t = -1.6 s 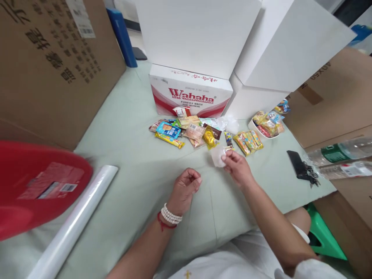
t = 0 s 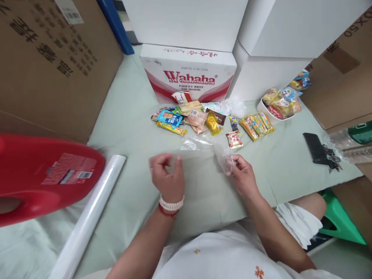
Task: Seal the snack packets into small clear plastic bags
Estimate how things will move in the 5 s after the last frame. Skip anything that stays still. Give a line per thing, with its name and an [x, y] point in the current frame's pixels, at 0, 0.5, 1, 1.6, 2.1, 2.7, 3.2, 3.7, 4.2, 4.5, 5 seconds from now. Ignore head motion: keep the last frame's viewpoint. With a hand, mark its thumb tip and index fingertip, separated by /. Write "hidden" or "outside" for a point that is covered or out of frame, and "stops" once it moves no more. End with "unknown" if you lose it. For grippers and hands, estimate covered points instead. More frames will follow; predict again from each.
clear plastic wrap sheet: [209, 153] [209, 166] [203, 171] [215, 176] [209, 177] [199, 176] [203, 169] [206, 169] [204, 174] stops
pale pink snack packet: [196, 119] [196, 119] [196, 119] [196, 119] [196, 119] [196, 119] [196, 119] [196, 119] [191, 119] [211, 110] [212, 112]
left hand: [184, 156]/[176, 157] [201, 171]/[196, 173] [188, 180]/[182, 171] [206, 166]/[205, 177] [181, 161]/[185, 167] [165, 168]/[157, 155] [171, 144]/[168, 143] [187, 174]/[186, 158] [190, 179]/[188, 160] stops
right hand: [227, 161]/[227, 161] [221, 177]/[221, 173] [216, 161]/[216, 164] [222, 167]/[220, 164] [224, 154]/[226, 159] [227, 157]/[228, 161] [231, 156]/[231, 161] [237, 155]/[237, 158] [195, 125]/[195, 111] [210, 114]/[210, 105] [192, 107]/[189, 102]

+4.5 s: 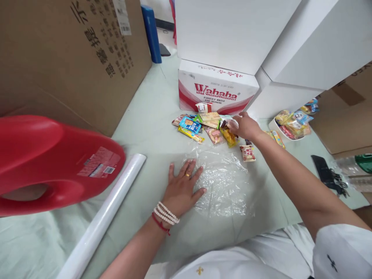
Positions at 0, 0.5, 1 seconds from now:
pale pink snack packet: [230, 123] [233, 126] [237, 130]
cream and green snack packet: [209, 119] [207, 115] [215, 178]
right hand: [230, 127]/[230, 119] [213, 119]/[210, 114] [224, 183]/[216, 168]

